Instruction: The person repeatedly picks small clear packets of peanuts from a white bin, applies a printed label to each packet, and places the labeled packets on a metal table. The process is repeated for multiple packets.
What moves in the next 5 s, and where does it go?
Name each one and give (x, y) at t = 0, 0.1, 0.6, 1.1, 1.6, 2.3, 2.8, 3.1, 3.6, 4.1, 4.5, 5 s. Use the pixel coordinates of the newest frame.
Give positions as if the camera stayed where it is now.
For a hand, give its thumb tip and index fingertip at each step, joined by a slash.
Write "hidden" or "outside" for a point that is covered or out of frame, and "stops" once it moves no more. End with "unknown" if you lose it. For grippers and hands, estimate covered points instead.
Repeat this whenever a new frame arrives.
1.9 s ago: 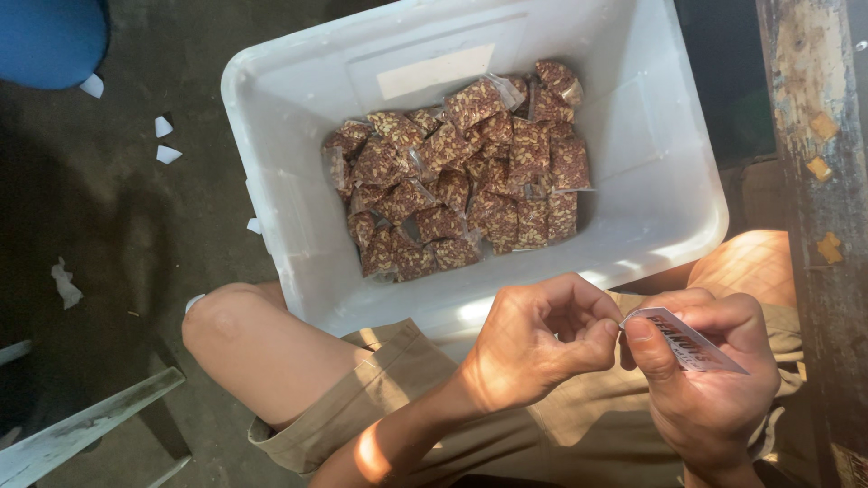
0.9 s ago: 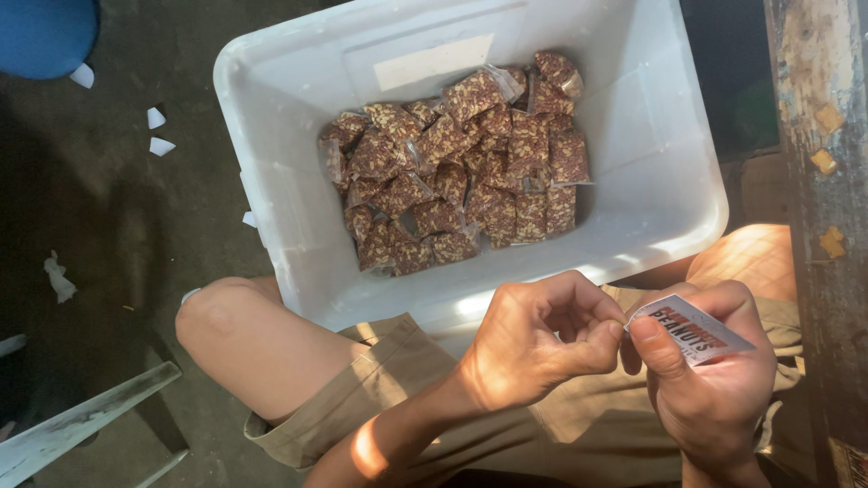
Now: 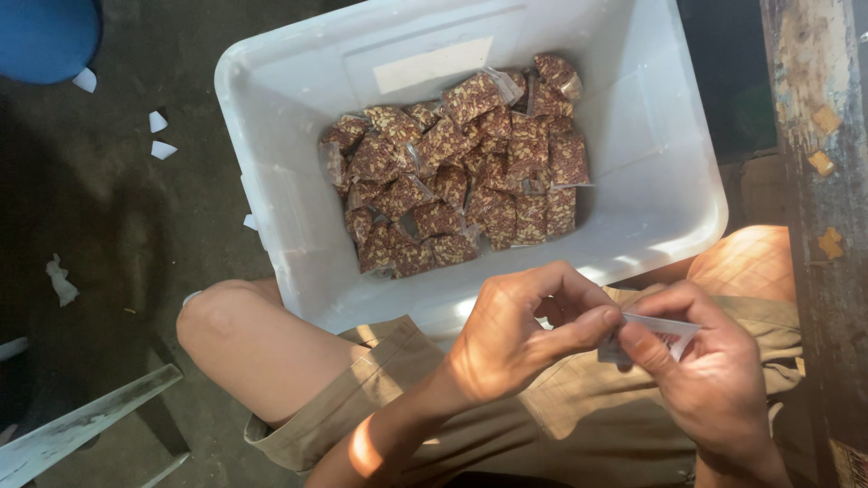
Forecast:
printed peanut label: (654, 333) (674, 317) (683, 322) (681, 325) (681, 329) (678, 333) (678, 335) (675, 333) (678, 334) (676, 332) (612, 304) (620, 318)
left hand: (612, 320)/(603, 311) (617, 326)/(608, 315) (614, 334)/(618, 323) (612, 338)/(610, 332) (611, 337)/(608, 329) (603, 340)/(612, 332) (603, 342)/(605, 338) (601, 340)/(606, 334) (603, 343)/(604, 338) (604, 344)/(603, 340) (598, 334)/(584, 330) (586, 341)/(576, 327)
right hand: (629, 334)/(631, 321) (647, 324)/(648, 306) (643, 334)/(649, 315) (635, 337)/(656, 314) (631, 334)/(661, 313) (631, 339)/(660, 315) (631, 340)/(660, 319) (628, 339)/(659, 318) (633, 340)/(661, 319) (632, 345)/(657, 321) (637, 311)/(683, 270) (649, 316)/(635, 315)

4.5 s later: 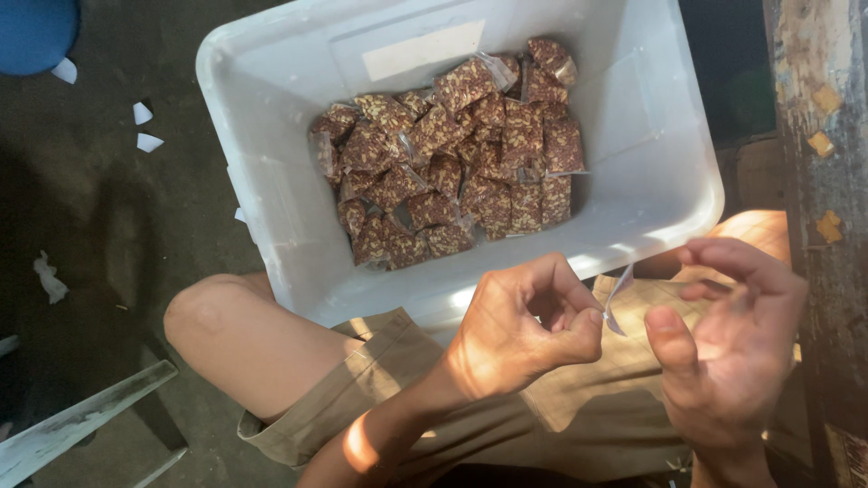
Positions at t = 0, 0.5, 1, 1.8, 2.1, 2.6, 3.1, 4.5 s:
printed peanut label: (616, 298) (623, 311) (610, 257) (616, 307) (605, 267) (629, 274) (634, 271) (592, 258)
clear packet of peanuts: (464, 83) (464, 83) (464, 83) (464, 83) (464, 83) (488, 72) (483, 119) (581, 234)
white label backing paper: hidden (598, 273) (137, 88) (250, 15) stops
left hand: (601, 328)/(587, 324) (588, 336)/(578, 321) (386, 305)/(345, 295) (608, 323)/(611, 303) (603, 255)/(587, 235) (505, 57)/(503, 48) (500, 102)/(482, 88) (599, 299)/(587, 212)
right hand: (643, 305)/(691, 263) (654, 309)/(639, 307) (661, 282)/(647, 283) (612, 327)/(625, 304) (620, 284)/(621, 273) (656, 276)/(660, 279) (662, 271)/(657, 270) (608, 264)/(621, 261)

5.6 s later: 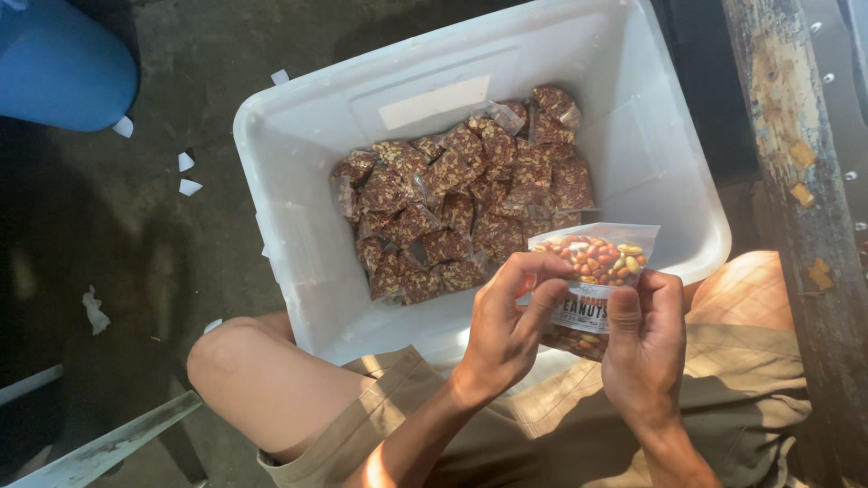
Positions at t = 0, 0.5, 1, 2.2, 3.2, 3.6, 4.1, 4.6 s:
printed peanut label: (583, 309) (579, 311) (576, 315) (657, 285) hidden hidden hidden hidden
clear packet of peanuts: (590, 285) (582, 290) (578, 296) (649, 262) hidden hidden hidden hidden
left hand: (565, 283)/(564, 266) (554, 279)/(543, 274) (550, 273)/(541, 269) (598, 313)/(582, 233) outside outside outside outside
right hand: (629, 294)/(621, 275) (622, 285)/(611, 273) (627, 286)/(602, 283) (702, 299)/(647, 270) (703, 339)/(667, 336) (696, 341)/(662, 338) (710, 348)/(676, 340) (686, 346)/(657, 341)

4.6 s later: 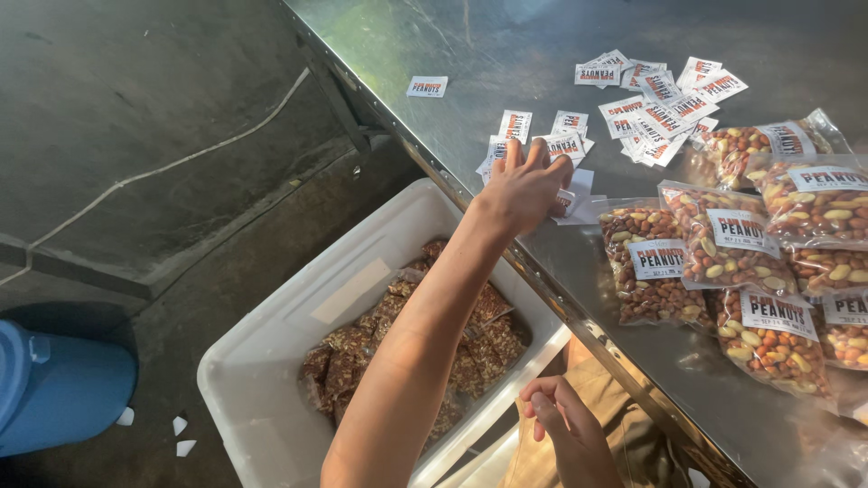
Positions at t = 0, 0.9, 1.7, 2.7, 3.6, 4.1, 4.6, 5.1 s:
printed peanut label: (563, 199) (541, 168) (521, 448) (514, 471) (514, 472) (514, 479) stops
left hand: (560, 213)/(563, 181) (563, 160)/(570, 149) outside/(489, 476) outside outside outside outside outside
right hand: (538, 398)/(524, 404) (544, 401)/(536, 398) (529, 447)/(535, 420) outside/(527, 442) outside/(533, 441) outside/(534, 450) outside/(537, 449) outside/(526, 460)

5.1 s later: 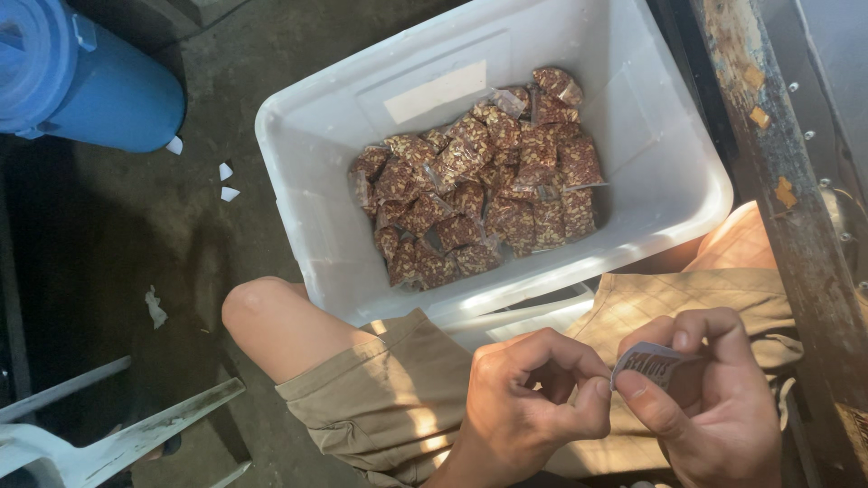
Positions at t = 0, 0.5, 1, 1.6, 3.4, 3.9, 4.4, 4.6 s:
printed peanut label: (654, 363) (579, 353) (664, 279) (548, 301) hidden (620, 311) (597, 269) (589, 269)
clear packet of peanuts: (510, 100) (510, 100) (510, 100) (510, 100) (533, 101) (529, 144) (548, 225) (547, 229)
white label backing paper: hidden (569, 343) (281, 247) hidden (497, 4) (497, 4) hidden hidden
left hand: (604, 389)/(592, 377) (587, 379)/(567, 378) (290, 293)/(322, 320) (523, 292)/(517, 290) (536, 105)/(532, 110) (510, 131)/(516, 122) (572, 286)/(552, 208) (562, 292)/(546, 202)
right hand: (629, 385)/(676, 349) (603, 381)/(604, 366) (709, 311)/(724, 302) (570, 296)/(580, 273) unknown

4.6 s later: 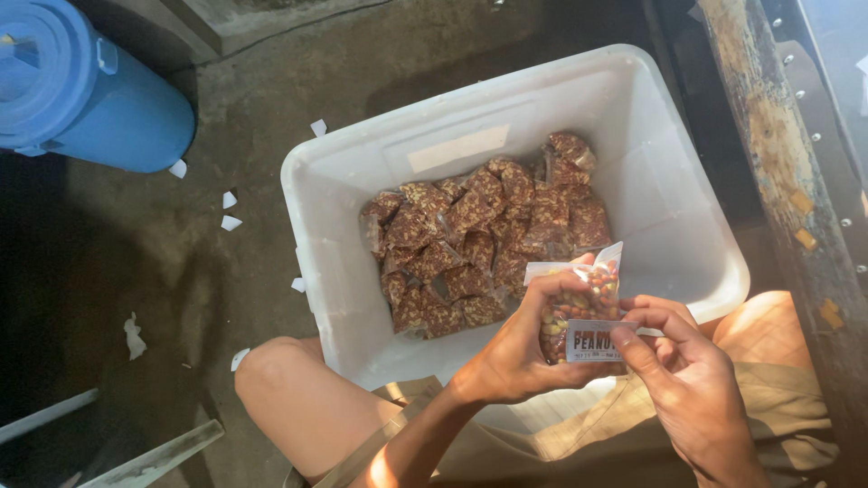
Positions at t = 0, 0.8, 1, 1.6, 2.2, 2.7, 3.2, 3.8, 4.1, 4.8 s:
printed peanut label: (599, 340) (585, 334) (585, 340) (578, 341) (596, 357) (639, 275) outside hidden hidden hidden
clear packet of peanuts: (578, 309) (574, 308) (578, 315) (577, 325) (587, 342) (626, 268) outside hidden hidden hidden
printed peanut label: hidden hidden hidden hidden hidden outside outside (810, 255) outside (624, 434)
left hand: (596, 378)/(584, 286) (594, 377)/(579, 291) (596, 383)/(580, 295) (554, 316)/(581, 299) (576, 392)/(589, 290) (657, 326)/(633, 251) outside (840, 249)/outside outside (645, 450)/(629, 415)
right hand: (624, 337)/(619, 330) (606, 334)/(659, 285) (624, 314)/(631, 281) (616, 322)/(626, 295) (634, 330)/(626, 300) (650, 339)/(622, 322) (641, 373)/(625, 368) (642, 379)/(631, 376) (658, 399)/(649, 387) (664, 430)/(652, 395)

